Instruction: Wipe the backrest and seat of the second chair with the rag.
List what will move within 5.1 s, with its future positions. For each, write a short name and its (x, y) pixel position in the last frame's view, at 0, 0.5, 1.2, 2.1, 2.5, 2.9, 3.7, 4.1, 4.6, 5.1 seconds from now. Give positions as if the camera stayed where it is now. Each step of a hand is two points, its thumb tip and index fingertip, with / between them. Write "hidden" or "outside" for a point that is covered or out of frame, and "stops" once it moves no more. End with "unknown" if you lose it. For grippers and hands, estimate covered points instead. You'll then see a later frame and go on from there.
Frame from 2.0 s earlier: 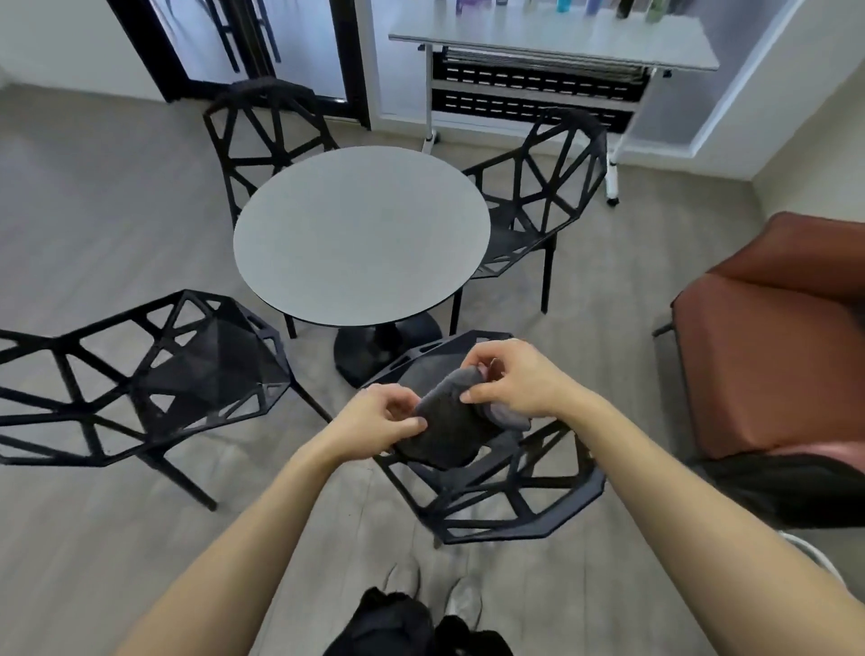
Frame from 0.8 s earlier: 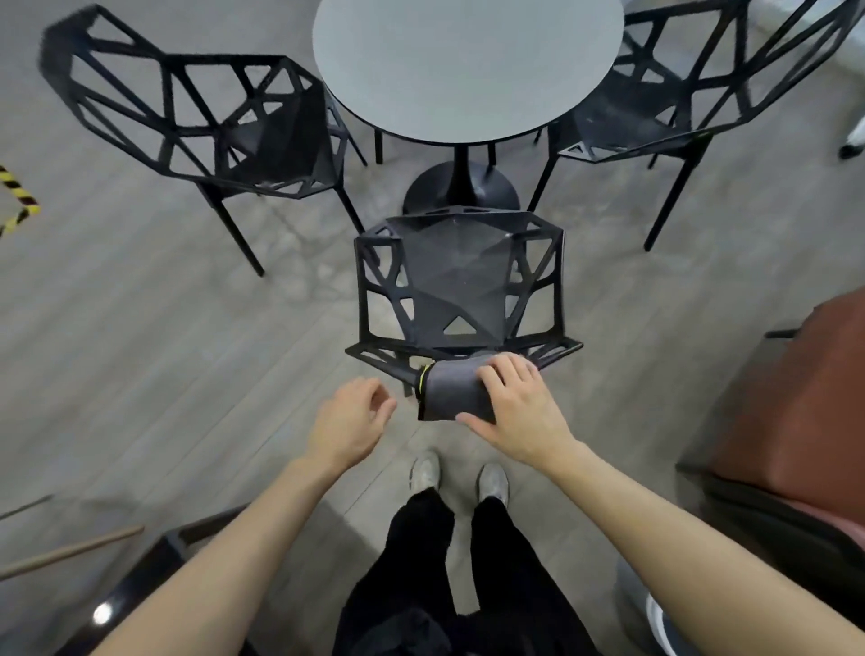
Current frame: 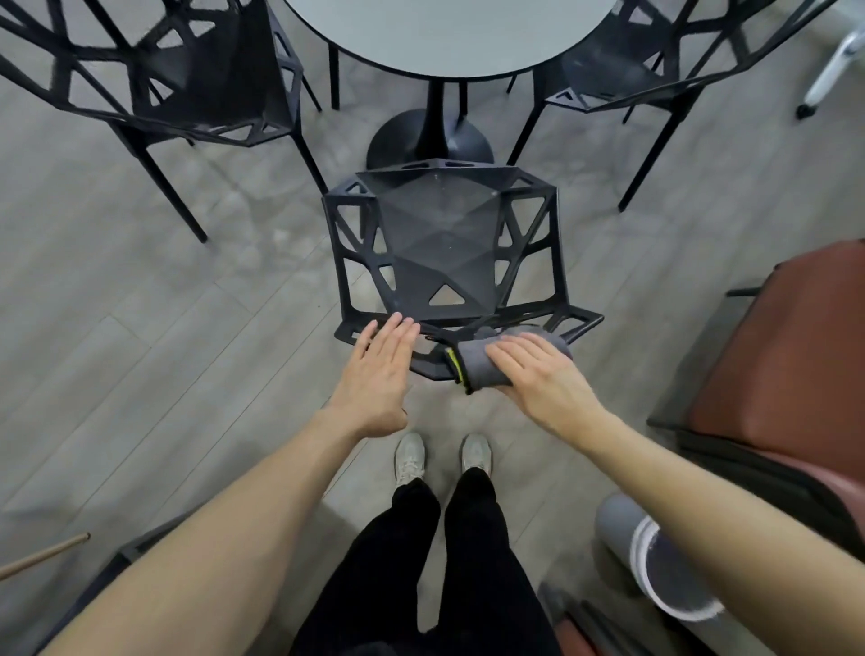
gray rag with yellow trim: (495, 360) (468, 364) (536, 348) (506, 354) (521, 351) (570, 325) (541, 344) (553, 334) (589, 256) (550, 304)
left hand: (398, 399)/(412, 323) (396, 407)/(408, 324) (395, 412)/(393, 323) (473, 419)/(453, 330) (477, 422)/(458, 329) (475, 417)/(460, 327) (555, 412)/(483, 326) (550, 413)/(482, 326) (550, 416)/(480, 329) (546, 409)/(480, 326)
right hand: (502, 379)/(497, 346) (484, 381)/(466, 355) (562, 361)/(532, 342) (513, 394)/(490, 358) (526, 385)/(504, 360) (589, 339)/(559, 325) (573, 367)/(521, 347) (584, 356)/(527, 338) (581, 257)/(580, 240) (549, 312)/(549, 313)

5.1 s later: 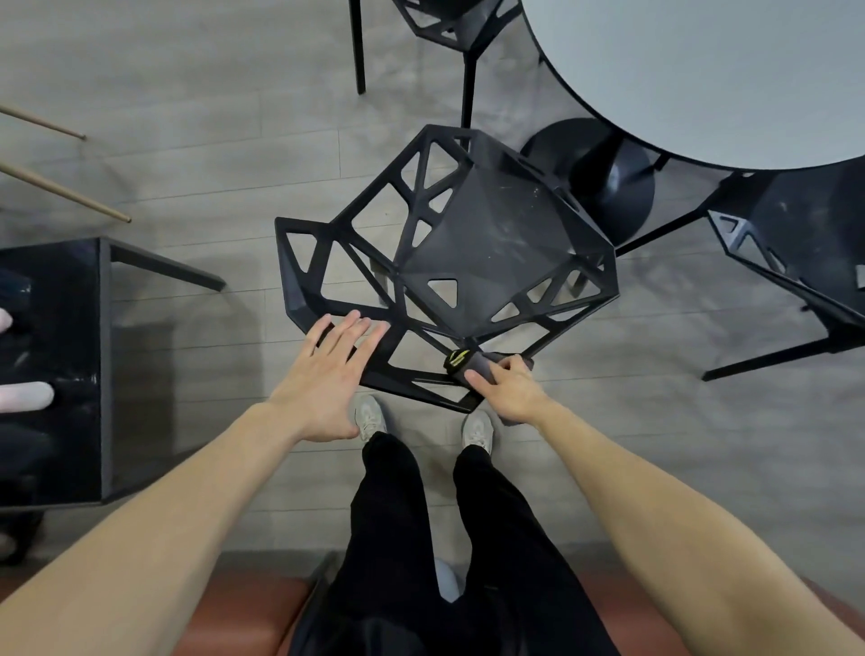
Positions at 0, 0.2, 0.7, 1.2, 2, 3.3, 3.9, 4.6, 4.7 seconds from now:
gray rag with yellow trim: (481, 367) (457, 369) (460, 356) (427, 366) (459, 347) (350, 288) (397, 323) (297, 290) (287, 260)
left hand: (362, 426)/(377, 318) (358, 429)/(376, 319) (358, 427)/(375, 320) (353, 422)/(375, 319) (383, 360)/(368, 302) (284, 294)/(269, 277) (274, 293)/(276, 276) (277, 304)/(287, 286) (275, 304)/(291, 286)
right hand: (465, 370)/(480, 375) (438, 376)/(451, 384) (448, 354)/(452, 366) (424, 373)/(427, 351) (453, 320)/(458, 329) (352, 288)/(338, 263) (393, 319)/(378, 310) (304, 292)/(286, 270) (290, 258)/(275, 238)

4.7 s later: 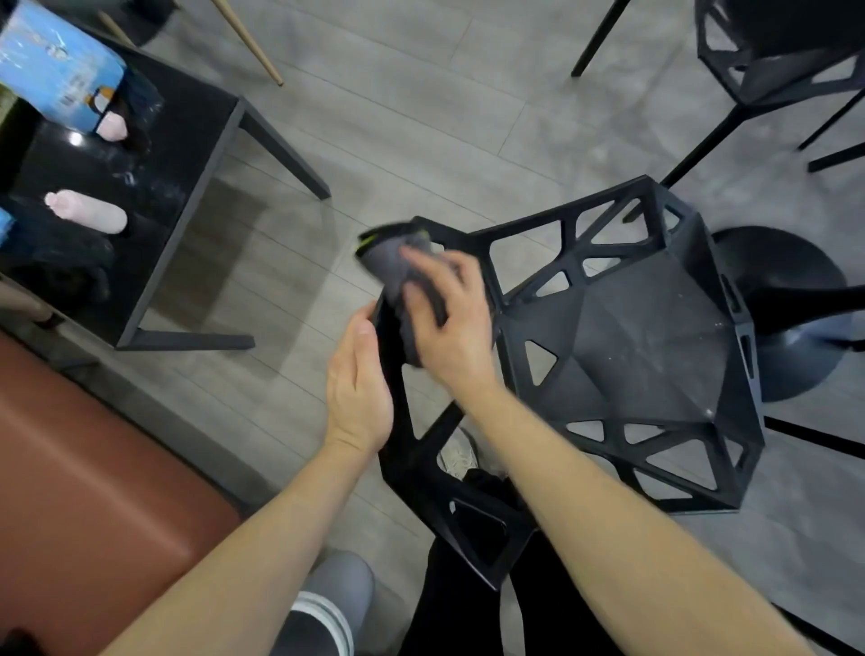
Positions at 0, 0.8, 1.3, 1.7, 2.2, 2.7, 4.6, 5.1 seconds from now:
gray rag with yellow trim: (403, 280) (401, 294) (431, 320) (437, 284) (482, 256) (484, 247) (450, 280) (443, 327)
left hand: (360, 324)/(390, 305) (364, 325)/(394, 309) (374, 296)/(386, 344) (384, 259)/(395, 320) (383, 259)/(390, 326) (384, 259)/(394, 324) (381, 261)/(389, 321) (368, 277)/(378, 316)
right hand: (408, 281)/(405, 247) (397, 299)/(408, 273) (423, 313)/(432, 292) (430, 275)/(439, 257) (486, 241)/(492, 232) (483, 231)/(488, 220) (449, 263)/(459, 249) (439, 307)/(436, 283)

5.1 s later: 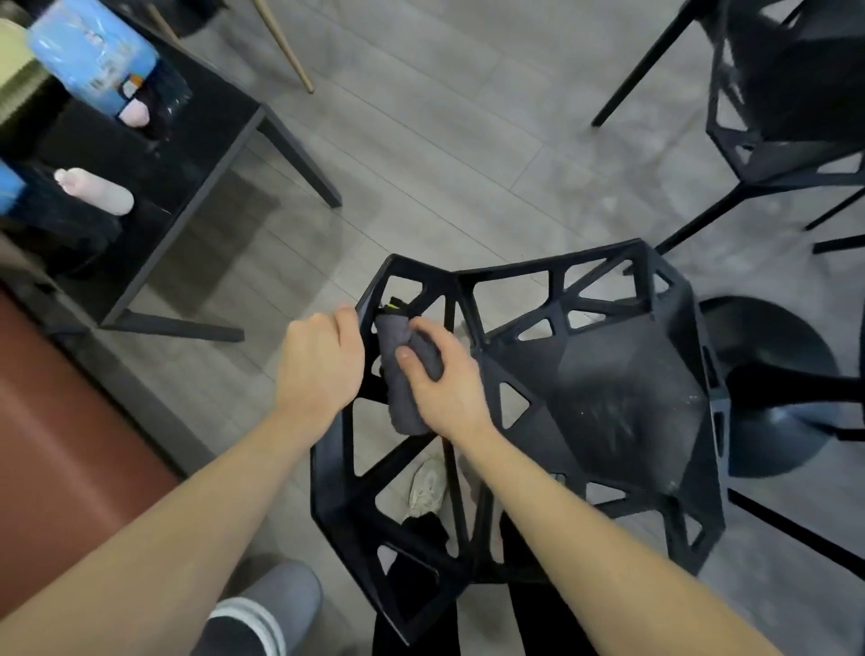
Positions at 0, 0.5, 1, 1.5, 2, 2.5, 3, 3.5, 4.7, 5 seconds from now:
gray rag with yellow trim: (406, 365) (476, 420) (457, 429) (458, 476) (398, 552) (455, 499) (485, 461) (469, 428) (467, 416) (532, 470)
left hand: (338, 305)/(342, 345) (353, 439)/(320, 391) (325, 477)/(298, 432) (323, 470)/(301, 422) (318, 466)/(302, 417) (323, 469)/(306, 420) (323, 469)/(302, 420) (323, 472)/(294, 428) (329, 474)/(299, 431) (336, 458)/(303, 415)
right hand: (405, 345)/(405, 321) (462, 411)/(471, 390) (453, 416)/(461, 393) (455, 474)/(462, 443) (398, 551)/(389, 510) (461, 493)/(456, 462) (497, 452)/(489, 424) (480, 431)/(470, 407) (466, 407)/(465, 387) (532, 465)/(529, 440)

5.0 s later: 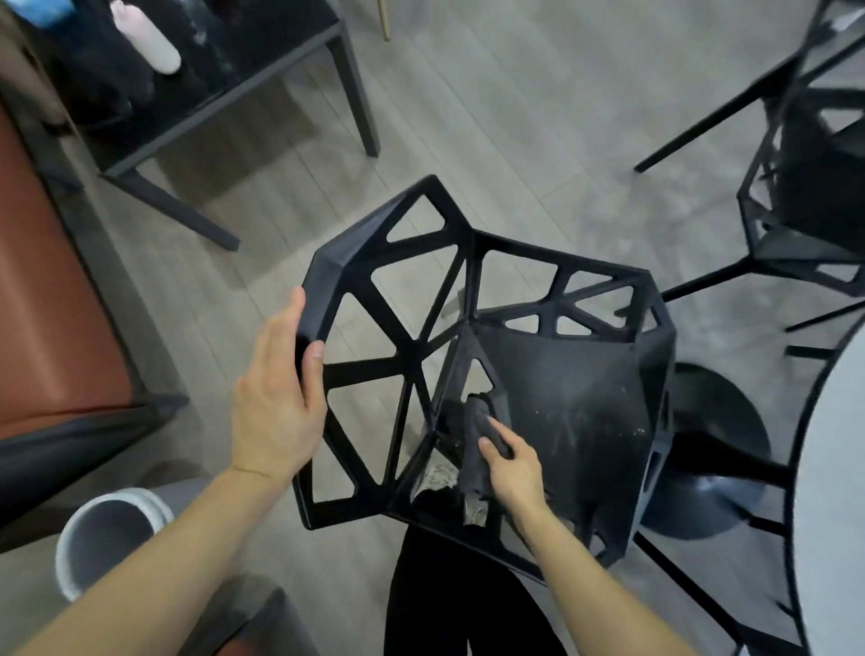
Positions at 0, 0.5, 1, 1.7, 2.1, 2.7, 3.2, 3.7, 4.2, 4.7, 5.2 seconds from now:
gray rag with yellow trim: (478, 444) (501, 325) (447, 385) (363, 396) (396, 430) (380, 414) (394, 373) (390, 379) (384, 389) (393, 435) (428, 474)
left hand: (311, 345)/(294, 292) (316, 213)/(303, 159) (332, 191)/(310, 137) (277, 205)/(322, 268) (280, 213)/(327, 273) (277, 215)/(320, 272) (276, 216)/(326, 273) (275, 220)/(327, 277) (276, 215)/(331, 269) (287, 225)/(295, 231) (351, 455)/(377, 413)
right hand: (481, 438)/(485, 417) (507, 319)/(517, 301) (448, 375)/(458, 360) (361, 396)/(372, 385) (391, 435)/(404, 424) (374, 427)/(385, 413) (397, 374)/(406, 379) (394, 379)/(395, 375) (388, 390)/(387, 379) (395, 442)/(408, 419) (433, 492)/(439, 461)

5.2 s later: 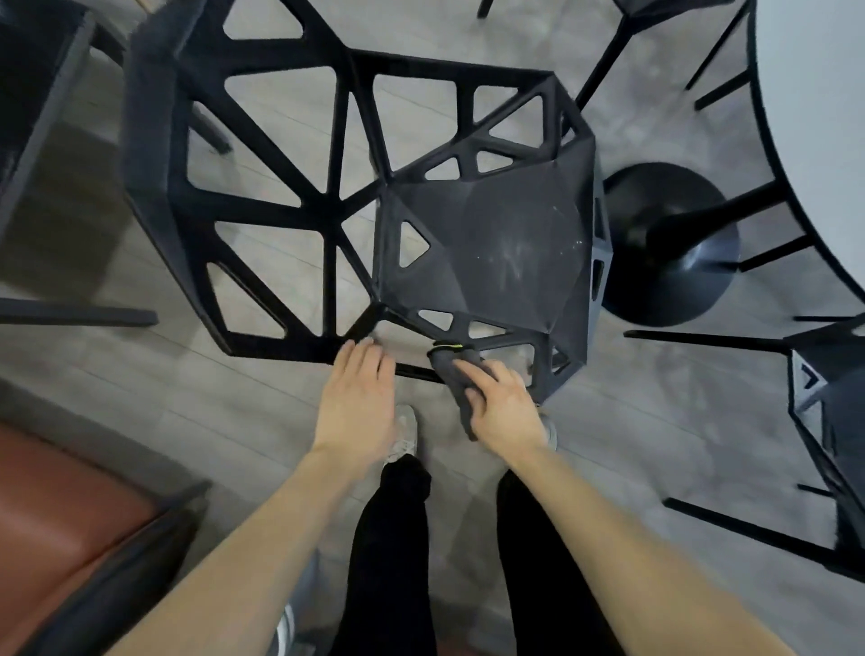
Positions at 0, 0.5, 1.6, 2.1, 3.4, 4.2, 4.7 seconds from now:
gray rag with yellow trim: (461, 383) (443, 412) (319, 296) (332, 316) (334, 296) (381, 348) (362, 323)
left hand: (382, 407)/(382, 357) (346, 389)/(347, 377) (238, 323)/(252, 333) (235, 332)/(258, 337) stops
right hand: (475, 394)/(463, 366) (443, 421)/(436, 390) (320, 313)/(312, 293) (343, 336)/(330, 312) (340, 305)/(326, 285) (390, 359)/(370, 339) (368, 329)/(351, 311)

